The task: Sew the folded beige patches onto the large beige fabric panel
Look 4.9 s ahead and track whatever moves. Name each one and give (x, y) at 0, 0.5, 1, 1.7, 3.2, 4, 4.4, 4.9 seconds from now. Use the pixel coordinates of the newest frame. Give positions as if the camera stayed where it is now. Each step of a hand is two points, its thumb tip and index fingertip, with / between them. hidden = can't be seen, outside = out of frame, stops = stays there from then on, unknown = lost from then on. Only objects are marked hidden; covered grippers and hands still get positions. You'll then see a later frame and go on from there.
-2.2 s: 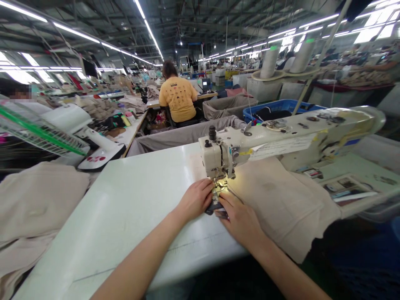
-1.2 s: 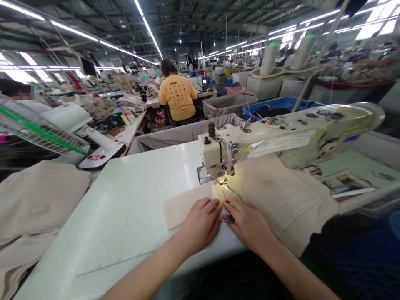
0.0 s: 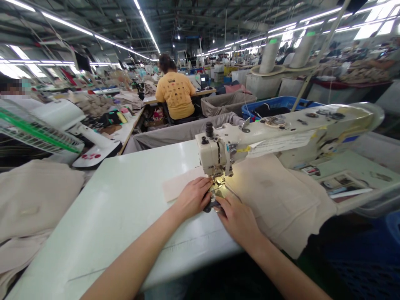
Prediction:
beige fabric patch: (188, 181) (185, 182) (178, 208) (204, 211) (188, 196) (189, 184) (187, 179) (188, 178)
small dark thread snips: (219, 208) (218, 209) (226, 206) (232, 219) (220, 206) (220, 200) (221, 207) (221, 207)
left hand: (211, 193)/(216, 184) (211, 193)/(215, 182) (207, 221)/(213, 206) (183, 202)/(177, 204) (216, 197)/(218, 188) (213, 197)/(217, 197) (210, 193)/(217, 187) (209, 193)/(215, 184)
right hand: (219, 209)/(216, 200) (218, 208)/(216, 202) (227, 205)/(222, 200) (238, 222)/(225, 217) (229, 204)/(215, 199) (225, 197)/(213, 193) (227, 205)/(214, 196) (228, 205)/(215, 196)

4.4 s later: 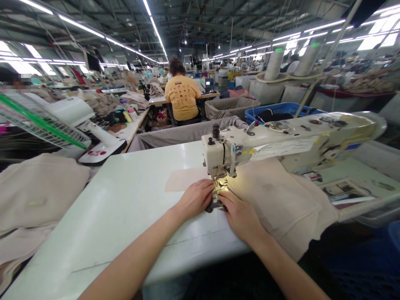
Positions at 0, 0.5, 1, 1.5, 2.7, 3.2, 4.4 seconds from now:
beige fabric patch: (191, 178) (191, 177) (211, 223) (218, 219) (212, 191) (200, 199) hidden
beige fabric patch: (275, 194) (275, 194) (275, 194) (275, 194) (275, 194) (275, 194) (262, 201)
small dark thread snips: (223, 208) (222, 207) (226, 210) (226, 216) (231, 215) (231, 217) (251, 260)
left hand: (212, 193)/(219, 187) (212, 193)/(217, 185) (213, 209)/(215, 206) (216, 216)/(221, 210) (218, 216)/(221, 200) (209, 236)/(214, 215) (237, 231)/(251, 219)
right hand: (229, 206)/(216, 196) (229, 206)/(217, 197) (228, 210)/(218, 202) (231, 218)/(221, 211) (235, 216)/(227, 212) (235, 217)/(227, 213) (249, 243)/(235, 239)

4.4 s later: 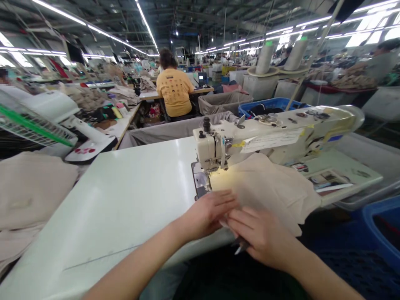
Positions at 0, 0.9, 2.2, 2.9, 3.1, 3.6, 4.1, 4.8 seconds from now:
beige fabric patch: (251, 192) (196, 203) (197, 210) (197, 210) (195, 210) (194, 209) (195, 209) (200, 190)
small dark thread snips: (241, 246) (231, 207) (231, 210) (230, 210) (229, 208) (229, 206) (227, 207) (217, 213)
left hand: (229, 220)/(241, 209) (175, 205)/(173, 218) (168, 213)/(175, 212) (168, 211)/(175, 211) (169, 209)/(176, 210) (169, 209)/(175, 210) (170, 209)/(175, 209) (202, 179)/(198, 173)
right hand: (239, 231)/(226, 228) (219, 202)/(228, 202) (218, 207)/(218, 206) (218, 206)/(219, 207) (218, 205)/(217, 204) (219, 203)/(217, 206) (219, 203)/(217, 206) (212, 212)/(211, 205)

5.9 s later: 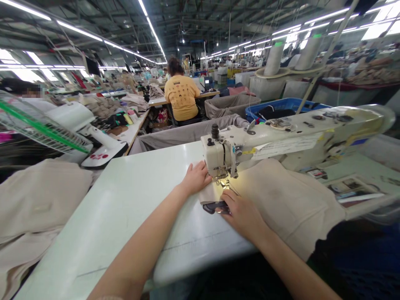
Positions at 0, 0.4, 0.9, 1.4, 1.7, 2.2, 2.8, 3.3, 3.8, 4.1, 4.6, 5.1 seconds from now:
beige fabric patch: (211, 185) (206, 179) (202, 170) (203, 172) (202, 169) (193, 205) (192, 194) (191, 183) (191, 182) (191, 182) (190, 189) (190, 221)
small dark thread snips: (223, 210) (226, 215) (222, 200) (223, 208) (224, 206) (231, 218) (225, 209) (224, 202) (225, 211) (225, 211) (230, 207) (234, 207)
left hand: (211, 176)/(212, 172) (219, 208)/(224, 203) (215, 192)/(218, 192) (214, 193)/(221, 187) (213, 192)/(218, 185) (225, 222)/(225, 214) (222, 210)/(221, 207) (217, 193)/(218, 189) (217, 193)/(218, 187) (217, 194)/(220, 187) (215, 202)/(218, 190) (201, 203)/(209, 201)
right hand: (220, 209)/(222, 205) (225, 213)/(220, 201) (222, 201)/(217, 192) (224, 207)/(218, 197) (224, 206)/(218, 198) (230, 215)/(224, 206) (228, 209)/(221, 202) (225, 203)/(221, 199) (224, 208)/(220, 199) (224, 208)/(220, 200) (229, 205)/(226, 201) (235, 206)/(227, 199)

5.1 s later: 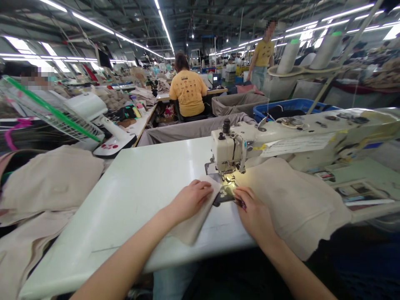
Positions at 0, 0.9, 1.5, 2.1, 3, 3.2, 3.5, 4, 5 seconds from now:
beige fabric patch: (196, 212) (199, 203) (198, 193) (199, 191) (198, 173) (198, 173) (198, 173) (197, 176) (225, 210)
small dark thread snips: (239, 202) (237, 219) (233, 205) (232, 205) (229, 195) (230, 201) (229, 202) (229, 200) (233, 209)
left hand: (207, 195)/(214, 194) (220, 204)/(226, 197) (226, 195)/(227, 188) (225, 194)/(227, 185) (222, 185)/(223, 188) (222, 186)/(226, 183) (222, 187)/(227, 183) (220, 188)/(224, 181) (225, 203)/(228, 197)
right hand: (239, 201)/(232, 194) (248, 221)/(230, 213) (244, 207)/(227, 200) (240, 204)/(226, 199) (234, 194)/(223, 188) (237, 200)/(224, 191) (237, 200)/(224, 192) (237, 200)/(224, 192) (240, 210)/(228, 202)

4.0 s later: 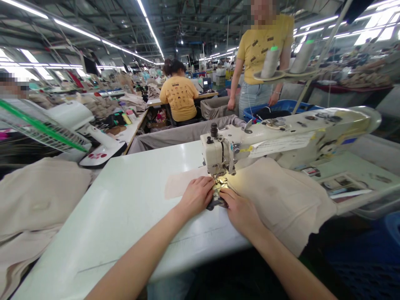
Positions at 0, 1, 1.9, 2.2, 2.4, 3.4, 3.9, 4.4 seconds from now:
beige fabric patch: (190, 181) (219, 213) (216, 197) (216, 197) (214, 197) (197, 210) stops
small dark thread snips: (223, 203) (227, 211) (235, 207) (232, 209) (232, 210) (236, 212) stops
left hand: (213, 191)/(217, 184) (218, 206)/(221, 199) (214, 199)/(220, 193) (214, 199)/(219, 194) (213, 201)/(218, 195) unknown
right hand: (230, 202)/(217, 195) (233, 212)/(221, 205) (230, 204)/(233, 214) (228, 205)/(231, 213) (227, 206)/(232, 214) (230, 208)/(235, 217) stops

